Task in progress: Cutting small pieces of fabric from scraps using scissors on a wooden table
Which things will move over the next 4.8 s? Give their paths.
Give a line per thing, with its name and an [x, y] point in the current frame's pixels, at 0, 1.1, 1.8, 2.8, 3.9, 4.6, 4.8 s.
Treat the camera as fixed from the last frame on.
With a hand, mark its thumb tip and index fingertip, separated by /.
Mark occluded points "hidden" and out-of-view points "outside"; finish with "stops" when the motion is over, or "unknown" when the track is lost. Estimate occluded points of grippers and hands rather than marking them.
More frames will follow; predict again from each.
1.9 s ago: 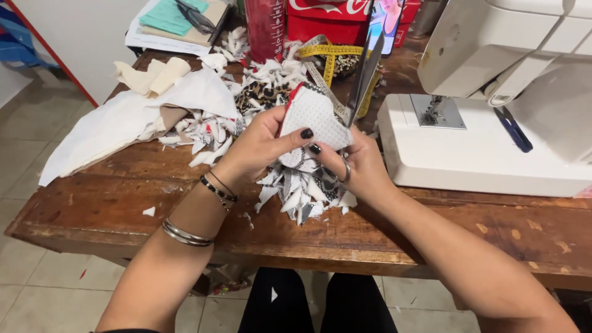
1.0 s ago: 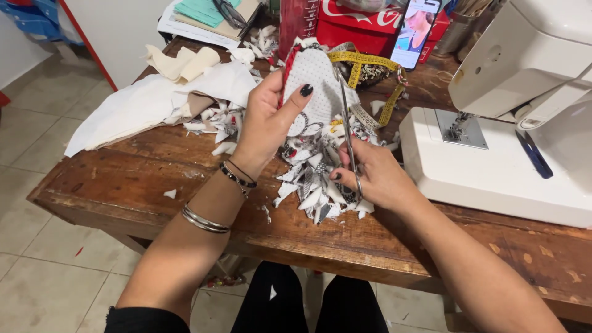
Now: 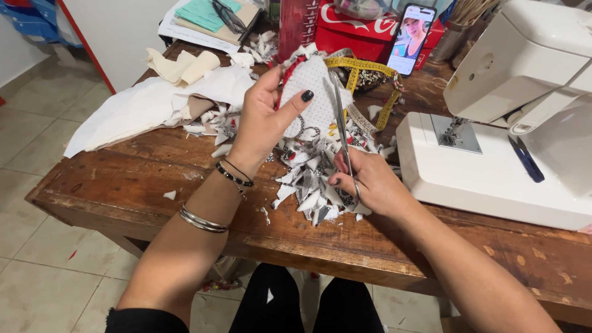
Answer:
white dotted fabric piece with red edge: [312, 94] [314, 108] [314, 132] [319, 136] [326, 148] [317, 142] [305, 146]
left hand: [311, 95]/[306, 67] [313, 100]/[312, 80] [322, 113]/[320, 96] [326, 111]/[329, 110] [333, 122]/[337, 118] [318, 122]/[327, 107] [317, 118]/[308, 98]
right hand: [328, 176]/[346, 173] [329, 176]/[342, 169] [320, 179]/[343, 164] [323, 175]/[347, 168] [326, 184]/[339, 158] [329, 182]/[347, 162] [327, 182]/[348, 161]

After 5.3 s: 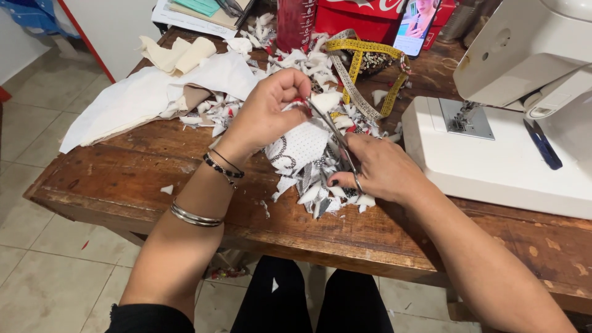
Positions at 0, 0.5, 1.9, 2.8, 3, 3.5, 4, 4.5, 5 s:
large metal scissors: [339, 138] [339, 132] [338, 139] [334, 135] [334, 135] [335, 136] [372, 108] [413, 101] [395, 102]
white dotted fabric piece with red edge: [298, 139] [297, 140] [299, 135] [294, 135] [296, 133] [298, 136] [321, 131] [336, 132] [344, 130]
left hand: [313, 113]/[310, 94] [314, 114]/[318, 94] [313, 116]/[319, 114] [313, 114]/[315, 117] [311, 105]/[314, 108] [310, 108]/[316, 116] [325, 109]/[325, 91] [323, 115]/[340, 109] [309, 128]/[335, 143]
right hand: [324, 178]/[343, 158] [325, 170]/[348, 163] [324, 175]/[345, 167] [323, 172]/[349, 166] [323, 168]/[347, 167] [324, 171]/[346, 169] [339, 144]/[340, 133] [360, 126]/[368, 113] [348, 137]/[359, 122]

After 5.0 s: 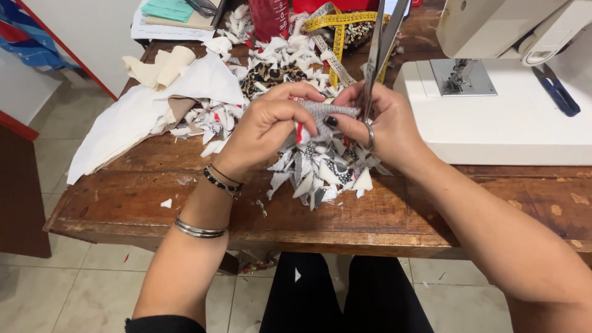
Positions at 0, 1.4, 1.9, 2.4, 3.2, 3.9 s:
large metal scissors: [372, 76] [327, 112] [322, 118] [320, 121] stops
white dotted fabric piece with red edge: [322, 116] [278, 90] [272, 91] [267, 93] [266, 96] [279, 103]
left hand: [286, 120]/[313, 132] [284, 93]/[287, 76] [285, 90]/[290, 82] [281, 91]/[283, 83] [283, 97]/[287, 92] [296, 105]/[298, 101]
right hand: [329, 122]/[338, 104] [315, 155]/[342, 143] [317, 160]/[339, 152] [313, 161]/[337, 155] stops

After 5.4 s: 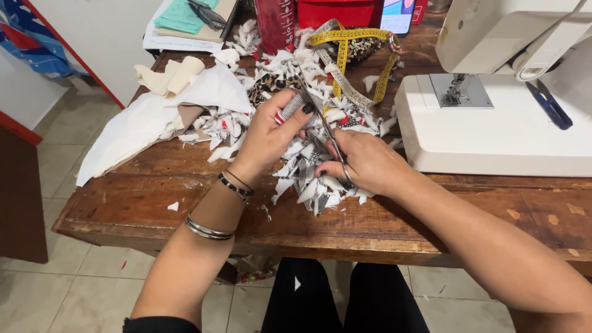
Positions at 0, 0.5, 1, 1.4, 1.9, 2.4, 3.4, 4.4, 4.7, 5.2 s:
large metal scissors: [327, 128] [321, 130] [319, 132] [326, 130] [322, 130] [324, 133] [322, 133] [369, 95] [366, 90] [329, 128]
white dotted fabric piece with red edge: [291, 109] [286, 105] [285, 108] [287, 105] [282, 101] [285, 102] [287, 108] [315, 120] [308, 121] [288, 104]
left hand: [308, 109]/[312, 102] [283, 88]/[291, 86] [283, 92]/[290, 88] [299, 113]/[296, 90] [292, 101]/[295, 94] [292, 104]/[296, 102] [297, 111]/[302, 107] [329, 144]/[313, 68] [311, 121]/[318, 112] [292, 108]/[299, 98]
right hand: [315, 167]/[337, 155] [312, 164]/[335, 163] [311, 167]/[334, 165] [315, 171]/[334, 157] [315, 166]/[337, 160] [315, 167]/[338, 161] [316, 166]/[339, 160] [337, 128]/[340, 125] [333, 132]/[339, 126] [320, 172]/[343, 150]

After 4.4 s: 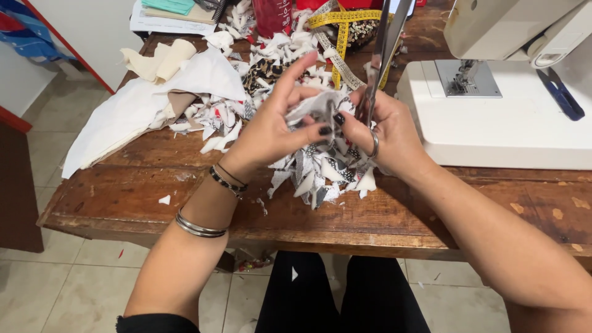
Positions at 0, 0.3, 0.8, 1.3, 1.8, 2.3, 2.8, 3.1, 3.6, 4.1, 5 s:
large metal scissors: [373, 81] [369, 76] [329, 117] [328, 115] [332, 113] [326, 120] [329, 118] [327, 118] [330, 112] [325, 120] [326, 122]
white dotted fabric piece with red edge: [314, 109] [306, 110] [285, 91] [268, 90] [284, 95] [287, 79] [287, 78] [287, 79] [295, 89] [280, 99] [265, 75]
left hand: [329, 135]/[312, 52] [310, 110]/[318, 100] [290, 96]/[296, 84] [286, 87]/[291, 85] [289, 91]/[294, 86] [287, 79]/[287, 65] [291, 85]/[291, 67] [294, 88]/[292, 66] [304, 99]/[306, 82] [293, 104]/[300, 95] [276, 77]/[277, 67]
right hand: [337, 117]/[341, 114] [333, 122]/[339, 116] [319, 164]/[343, 140] [328, 160]/[352, 146] [326, 155]/[348, 145] [314, 164]/[332, 146] [317, 158]/[336, 153] [314, 160]/[333, 149] [318, 157]/[337, 147] [316, 166]/[337, 144] [316, 165]/[337, 151]

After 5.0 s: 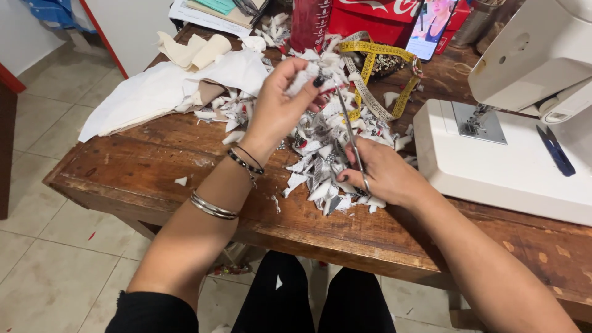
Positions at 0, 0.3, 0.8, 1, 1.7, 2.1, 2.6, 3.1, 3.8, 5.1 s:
white dotted fabric piece with red edge: [305, 82] [318, 96] [308, 89] [323, 100] [313, 89] [319, 100] [316, 101] [308, 92] stops
left hand: [315, 86]/[317, 77] [334, 101]/[336, 85] [324, 97]/[325, 83] [338, 109]/[339, 95] [323, 97]/[326, 82] [332, 113]/[335, 97] [323, 119]/[326, 102] [320, 102]/[319, 92] [332, 94]/[325, 79] [324, 103]/[328, 89]

